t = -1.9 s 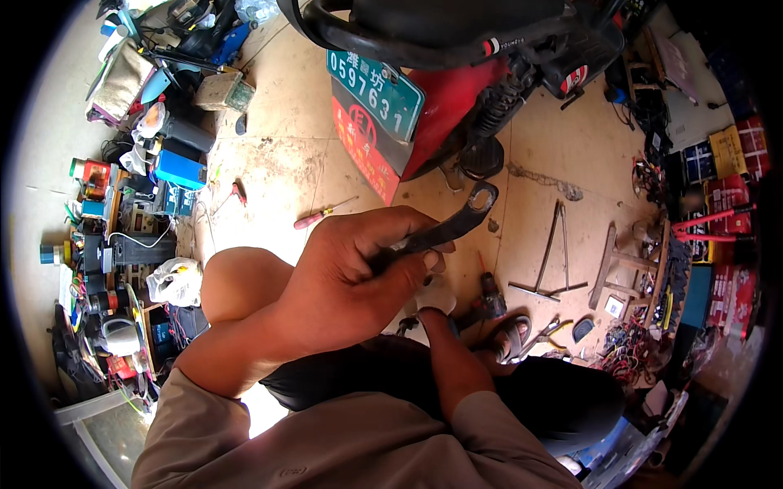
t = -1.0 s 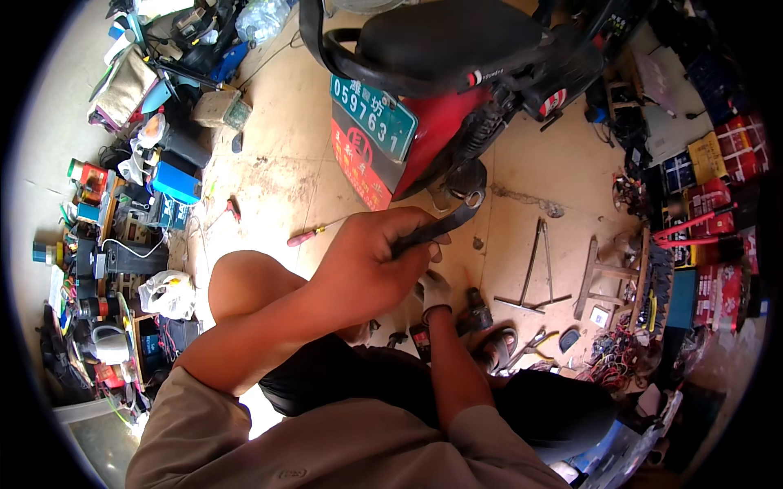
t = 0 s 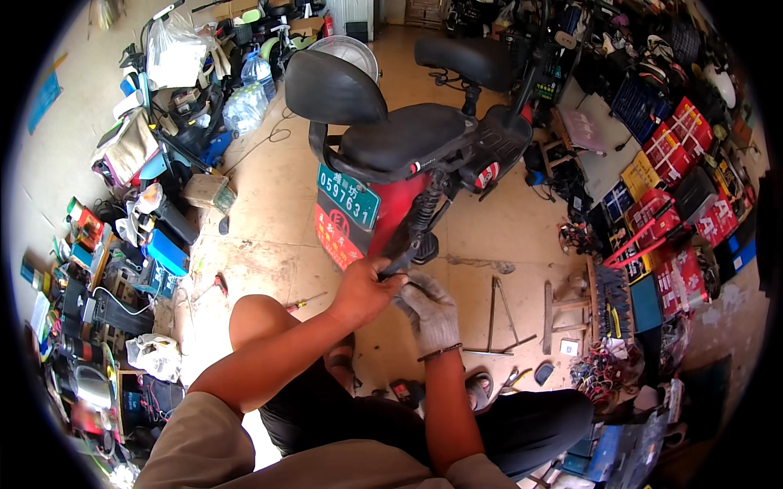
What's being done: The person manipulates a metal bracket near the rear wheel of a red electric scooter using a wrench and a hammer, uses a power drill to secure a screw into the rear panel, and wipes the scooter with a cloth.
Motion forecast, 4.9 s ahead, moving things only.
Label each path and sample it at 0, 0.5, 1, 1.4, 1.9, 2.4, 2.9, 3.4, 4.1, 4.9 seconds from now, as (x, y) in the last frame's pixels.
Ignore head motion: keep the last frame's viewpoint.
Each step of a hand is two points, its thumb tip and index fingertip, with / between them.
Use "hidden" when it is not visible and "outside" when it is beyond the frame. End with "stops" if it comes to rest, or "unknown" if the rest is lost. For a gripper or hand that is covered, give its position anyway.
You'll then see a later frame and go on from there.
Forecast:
black metal bracket: (401, 260) (389, 245) (383, 273) (382, 270) hidden hidden hidden hidden hidden hidden
left hand: (401, 278)/(395, 279) (387, 262)/(396, 256) (397, 279)/(397, 275) (395, 274)/(393, 278) (411, 256)/(413, 249) (387, 245)/(387, 246) (375, 238)/(371, 240) (374, 240)/(369, 240) stops
right hand: (409, 289)/(410, 274) (421, 288)/(423, 275) (403, 286)/(400, 278) (400, 282)/(398, 276) (399, 277)/(393, 276) (390, 280)/(382, 279) (379, 267)/(375, 262) (375, 256)/(373, 252) (378, 248)/(375, 249) (383, 244)/(380, 248)

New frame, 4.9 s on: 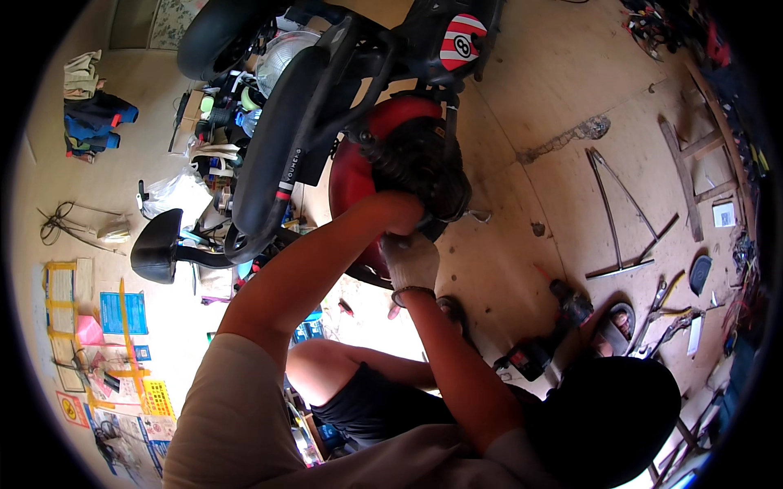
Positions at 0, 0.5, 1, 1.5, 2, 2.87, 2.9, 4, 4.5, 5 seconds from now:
right hand: (389, 235)/(396, 236) (387, 240)/(390, 234) (389, 242)/(392, 237) (387, 239)/(394, 234) (388, 240)/(394, 237) (389, 239)/(392, 232) (389, 239)/(391, 232) (389, 237)/(395, 240) (388, 236)/(394, 242) (384, 226)/(382, 251)

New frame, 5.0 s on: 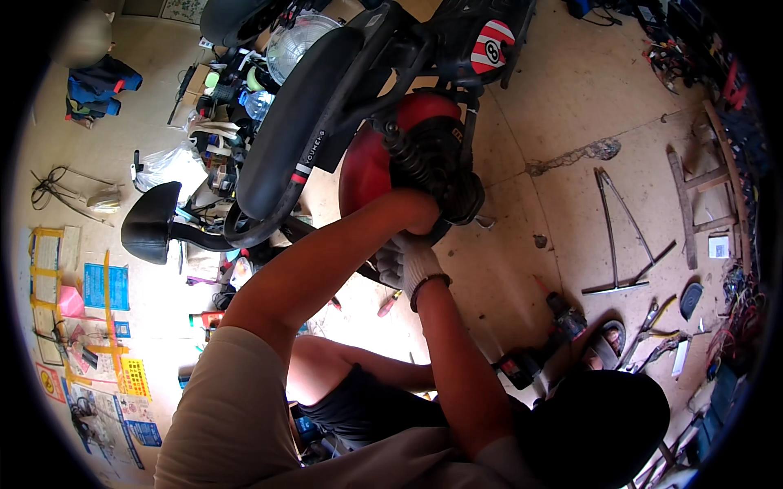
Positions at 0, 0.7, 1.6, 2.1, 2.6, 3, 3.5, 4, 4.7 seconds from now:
red and black cordless drill: (566, 326) (556, 326) (516, 308) (469, 307) (446, 309) (455, 302) (452, 300) (451, 296) (446, 301)
right hand: (392, 222)/(387, 247) (569, 311)/(592, 318) (502, 312)/(513, 301) (456, 308)/(461, 301) (435, 311)/(443, 292) (442, 304)/(453, 287) (439, 302)/(450, 285) (436, 303)/(442, 298) (437, 305)/(452, 288)

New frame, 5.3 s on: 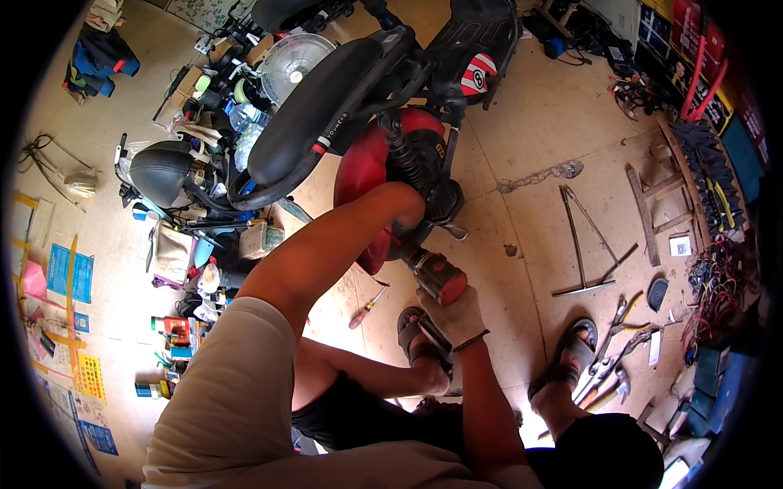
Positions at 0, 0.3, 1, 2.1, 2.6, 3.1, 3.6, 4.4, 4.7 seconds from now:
red and black cordless drill: (438, 280) (434, 280) (437, 280) (474, 278) (502, 309) stops
left hand: (400, 222)/(398, 219) (394, 222)/(391, 220) (401, 223)/(398, 222) (406, 224)/(403, 221) (445, 254)/(444, 258) (422, 216)/(423, 224) stops
right hand: (421, 292)/(434, 279) (418, 291)/(430, 278) (421, 290)/(432, 276) (460, 291)/(469, 281) (488, 317)/(492, 317) (486, 321)/(488, 324) stops

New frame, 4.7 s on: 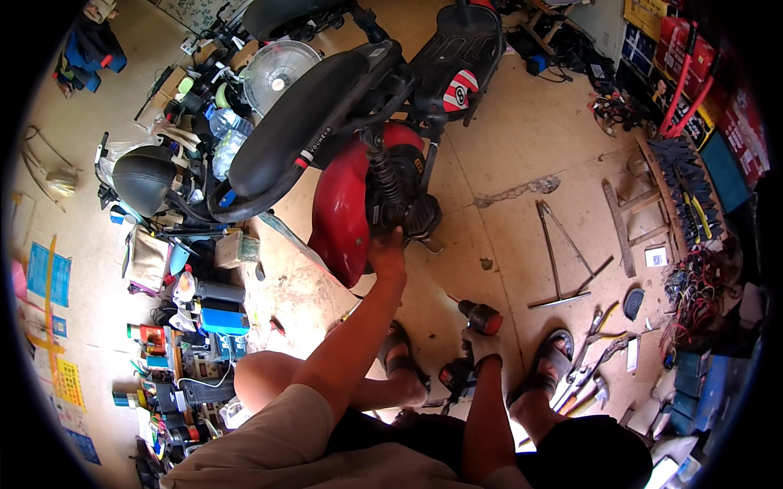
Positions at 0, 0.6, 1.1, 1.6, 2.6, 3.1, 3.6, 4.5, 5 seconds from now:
red and black cordless drill: (480, 323) (501, 301) (480, 310) (480, 320) (551, 329) (476, 269) (440, 323) (441, 326) (448, 322)
left hand: (399, 227)/(397, 233) (446, 291)/(449, 289) outside (190, 475)/(194, 469) (442, 345)/(443, 336) (388, 315)/(393, 311) (191, 247)/(219, 224) (349, 230)/(369, 228) (356, 231)/(371, 228)
right hand: (465, 333)/(466, 335) (500, 318)/(509, 319) (482, 333)/(493, 330) (475, 342)/(487, 337) (520, 363)/(540, 329) (447, 318)/(469, 275) (377, 356)/(417, 296) (412, 338)/(421, 323) (419, 336)/(426, 320)

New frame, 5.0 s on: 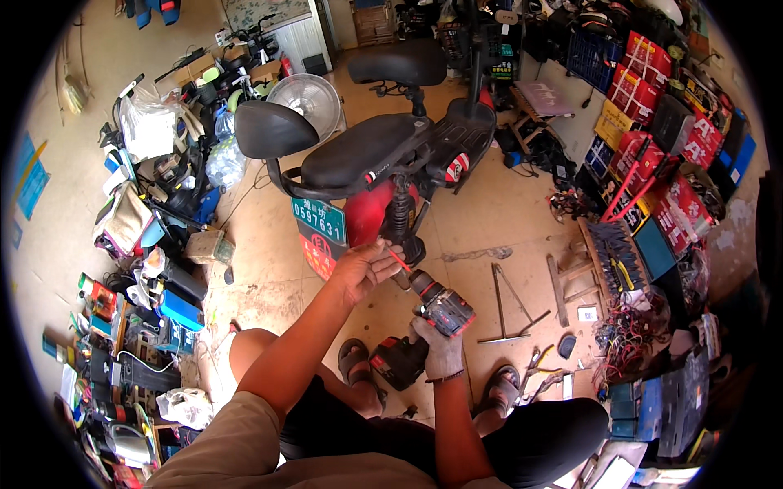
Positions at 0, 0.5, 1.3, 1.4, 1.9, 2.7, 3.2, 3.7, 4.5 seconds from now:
red and black cordless drill: (439, 313) (437, 312) (427, 312) (429, 306) (434, 297) (437, 289) (437, 289) (439, 285) (435, 293)
left hand: (381, 240)/(387, 243) (381, 242)/(388, 248) (393, 269)/(394, 268) (393, 271)/(394, 269) (405, 270)/(404, 265) (381, 263)/(377, 269) (382, 265)/(381, 271) stops
right hand: (417, 321)/(421, 313) (417, 320)/(423, 312) (416, 317)/(412, 315) (416, 311)/(413, 309) (420, 303)/(420, 302) (428, 293)/(424, 295) (427, 295)/(425, 295) (429, 294)/(430, 291) (422, 303)/(427, 295)

